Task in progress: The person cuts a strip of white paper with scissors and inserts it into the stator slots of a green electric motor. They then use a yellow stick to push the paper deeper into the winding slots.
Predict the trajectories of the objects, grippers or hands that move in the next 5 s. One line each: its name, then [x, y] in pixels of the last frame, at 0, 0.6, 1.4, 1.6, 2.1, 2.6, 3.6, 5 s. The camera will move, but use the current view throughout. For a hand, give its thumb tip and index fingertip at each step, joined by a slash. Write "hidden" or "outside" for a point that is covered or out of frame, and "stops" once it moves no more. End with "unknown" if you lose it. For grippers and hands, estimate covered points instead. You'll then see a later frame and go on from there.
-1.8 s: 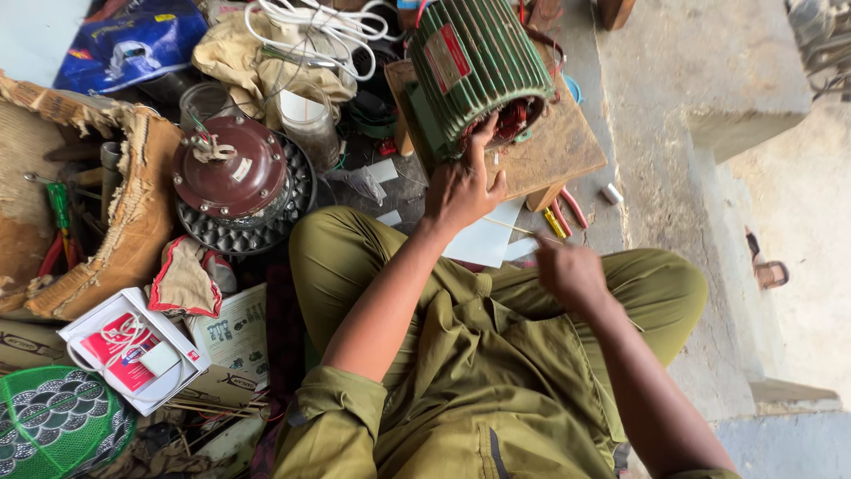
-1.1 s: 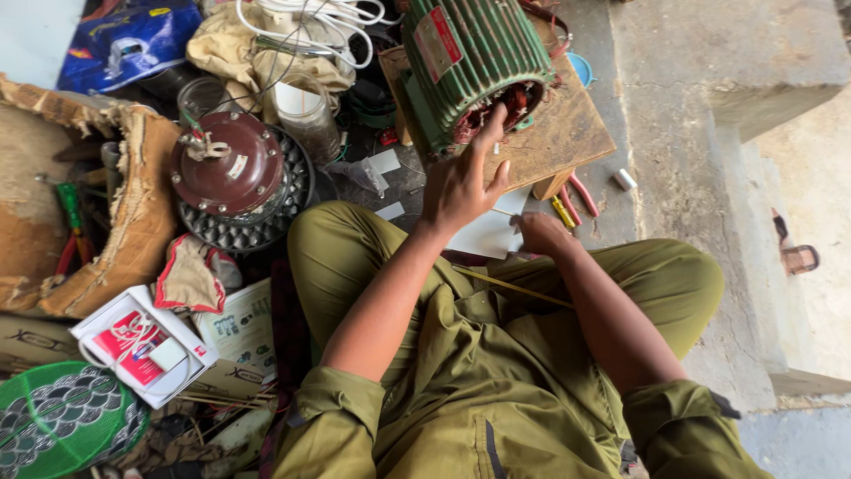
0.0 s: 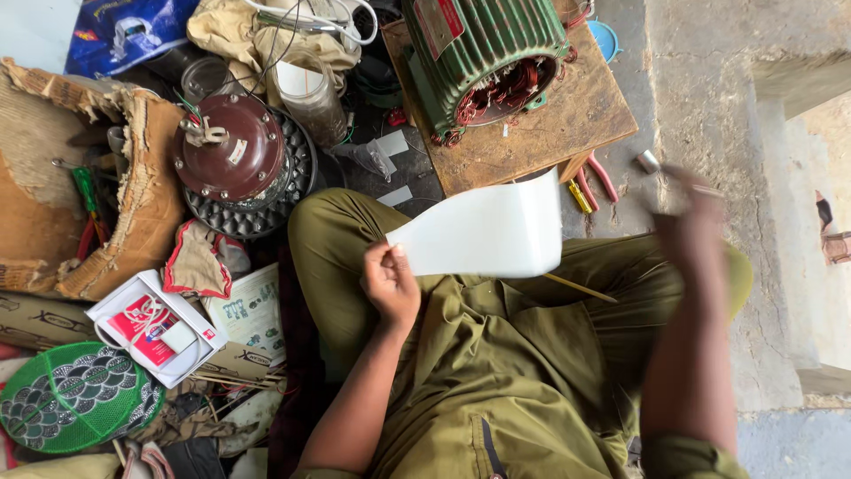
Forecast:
white paper sheet: [485, 232] [516, 207] [489, 217] [490, 259] [402, 101] [459, 165] [513, 179] [534, 181]
large metal scissors: hidden hidden hidden [725, 318] [636, 303] [497, 297] [505, 286] [503, 272]
left hand: [405, 247]/[400, 241] [448, 232]/[444, 223] [451, 235]/[451, 227] [471, 269]/[477, 259] [417, 202]/[399, 170] [438, 237]/[416, 199] [466, 234]/[452, 186] [485, 248]/[468, 187]
right hand: [641, 199]/[666, 165] [616, 294]/[616, 295] [624, 306]/[637, 317] [697, 307]/[721, 320] [630, 357]/[631, 269] [516, 350]/[487, 315] [494, 333]/[496, 302] [492, 319]/[496, 291]

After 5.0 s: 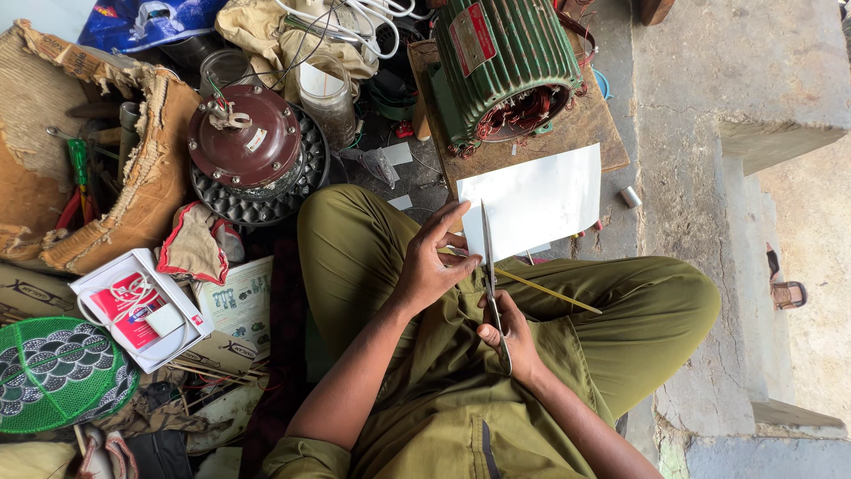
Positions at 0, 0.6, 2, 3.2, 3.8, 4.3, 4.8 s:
white paper sheet: [531, 202] [533, 204] [539, 217] [516, 250] [544, 235] [522, 229] [522, 229]
narrow white paper strip: hidden hidden hidden [494, 275] [501, 280] [483, 271] [478, 253]
large metal scissors: [491, 287] [493, 288] [496, 287] [501, 277] [511, 271] [520, 269] [544, 260]
left hand: [478, 261]/[468, 201] [481, 263]/[470, 202] [491, 277]/[481, 212] [495, 307]/[491, 238] [500, 328]/[499, 257] [486, 316]/[475, 244] [486, 297]/[458, 227]
right hand: [479, 332]/[481, 306] [482, 335]/[481, 308] [490, 337]/[485, 310] [494, 329]/[475, 296] [509, 327]/[482, 301] [505, 316]/[498, 296] [498, 300]/[520, 285]

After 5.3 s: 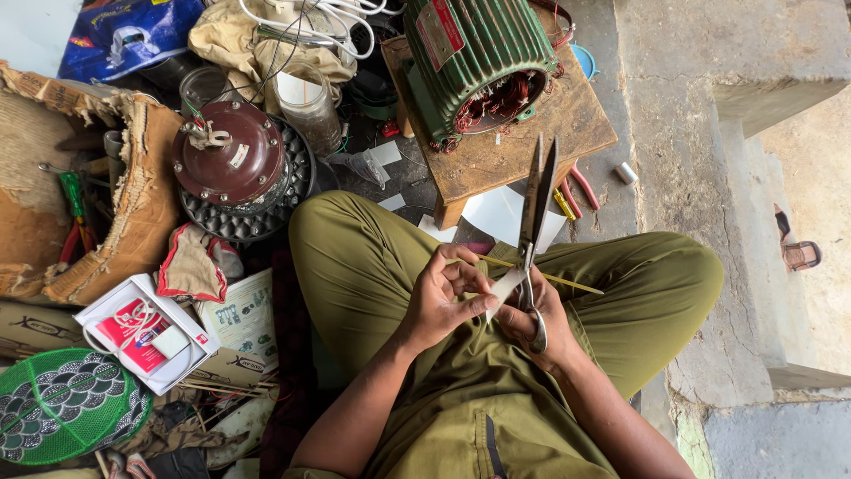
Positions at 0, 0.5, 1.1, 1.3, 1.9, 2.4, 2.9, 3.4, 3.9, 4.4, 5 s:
narrow white paper strip: [503, 290] [466, 289] [436, 201] [437, 198] [454, 205] [457, 204] [460, 205] [471, 214] [468, 218] [450, 211] [448, 210]
large metal scissors: [529, 253] [515, 257] [485, 286] [480, 280] [485, 279] [486, 280] [487, 280] [491, 279] [489, 279] [482, 285] [481, 285]
left hand: [491, 301]/[476, 262] [482, 307]/[478, 288] [452, 244]/[438, 200] [457, 246]/[441, 198] [472, 256]/[448, 192] [474, 255]/[450, 190] [475, 257]/[453, 191] [484, 267]/[463, 199] [483, 269]/[460, 201] [465, 245]/[439, 195] [466, 241]/[439, 194]
right hand: [498, 311]/[508, 287] [495, 314]/[496, 286] [490, 343]/[475, 293] [480, 335]/[469, 288] [480, 334]/[471, 281] [484, 337]/[472, 280] [486, 343]/[474, 281] [491, 341]/[480, 284] [489, 343]/[477, 284] [483, 349]/[471, 285] [479, 346]/[467, 288]

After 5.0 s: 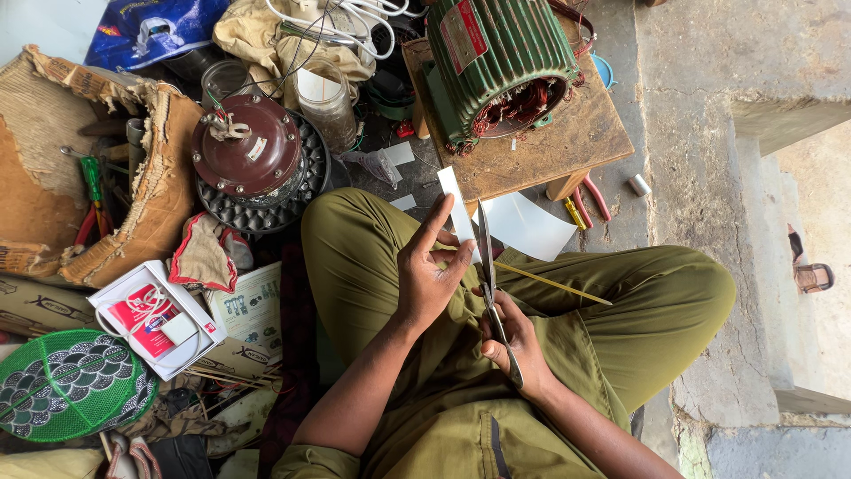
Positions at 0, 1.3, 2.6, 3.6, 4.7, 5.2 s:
narrow white paper strip: [459, 213] [462, 217] [467, 221] [476, 227] stops
left hand: [475, 245]/[451, 197] [479, 261]/[452, 198] [481, 265]/[454, 200] [486, 270]/[465, 201] [487, 279]/[465, 207] [487, 278]/[463, 207]

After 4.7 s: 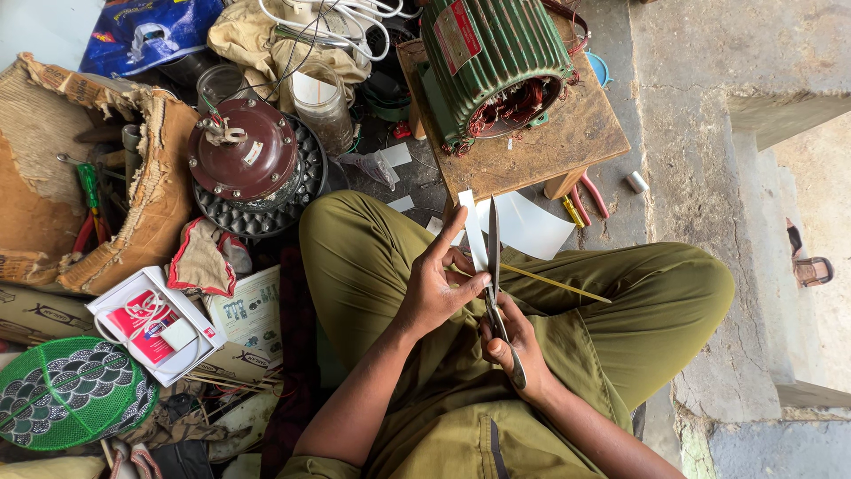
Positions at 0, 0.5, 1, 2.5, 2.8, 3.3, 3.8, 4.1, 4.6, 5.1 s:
narrow white paper strip: [475, 236] [473, 234] [477, 239] [480, 249] [483, 251] [485, 260] [489, 267] [491, 271] [485, 273] [492, 279]
left hand: [486, 279]/[462, 207] [486, 278]/[461, 207] [488, 282]/[466, 209] [480, 240]/[451, 201] [482, 243]/[450, 198] [486, 248]/[453, 194] [489, 256]/[455, 198] [491, 260]/[458, 201] [485, 245]/[452, 199] [489, 251]/[464, 208]

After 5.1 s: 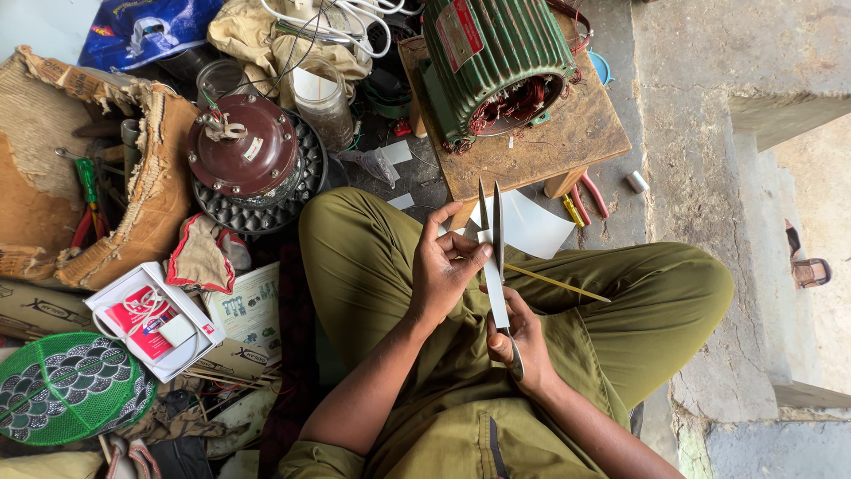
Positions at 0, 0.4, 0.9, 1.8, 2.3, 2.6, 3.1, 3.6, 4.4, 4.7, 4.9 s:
narrow white paper strip: [492, 278] [495, 284] [495, 287] [430, 258] [425, 244] [435, 252] [439, 255] [439, 237] [457, 238] [477, 231] [470, 232]
large metal scissors: [499, 282] [500, 280] [504, 278] [503, 272] [490, 279] [491, 279] [494, 277] [518, 270] [538, 268] [534, 270] [530, 271]
left hand: [489, 250]/[464, 206] [493, 255]/[467, 209] [490, 258]/[466, 214] [449, 259]/[444, 253] [455, 237]/[442, 232] [471, 245]/[453, 234] [476, 245]/[457, 236] [470, 241]/[459, 222] [464, 250]/[474, 230] [470, 250]/[491, 239] [481, 250]/[497, 250]
right hand: [492, 341]/[481, 289] [499, 340]/[482, 289] [501, 338]/[488, 289] [492, 320]/[503, 269] [483, 335]/[489, 283] [482, 334]/[492, 279] [484, 336]/[493, 278] [500, 323]/[517, 270] [519, 325]/[535, 271] [495, 329]/[540, 270] [487, 325]/[544, 271]

